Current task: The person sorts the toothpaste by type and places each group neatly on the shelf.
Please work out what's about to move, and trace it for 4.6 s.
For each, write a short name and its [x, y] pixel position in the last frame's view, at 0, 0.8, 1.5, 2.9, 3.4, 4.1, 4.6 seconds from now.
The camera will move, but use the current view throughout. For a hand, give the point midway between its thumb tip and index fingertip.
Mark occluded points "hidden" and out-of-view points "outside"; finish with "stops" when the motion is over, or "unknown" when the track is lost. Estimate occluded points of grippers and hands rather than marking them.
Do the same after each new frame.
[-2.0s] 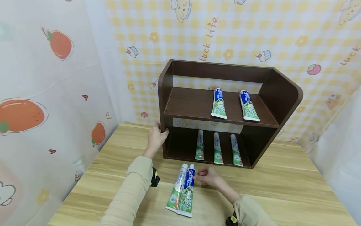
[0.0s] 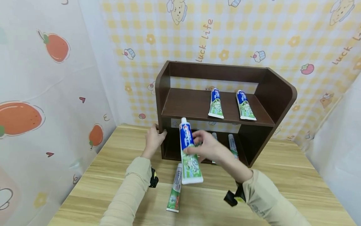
blue and green toothpaste tube: [189, 153] [186, 103] stops
silver and green toothpaste tube: [176, 189] [176, 189] [176, 189] [176, 189] [174, 184] [182, 151] [181, 147]
right hand: [186, 145] [186, 99] [188, 98] [175, 180] [170, 177] [182, 145] [180, 142]

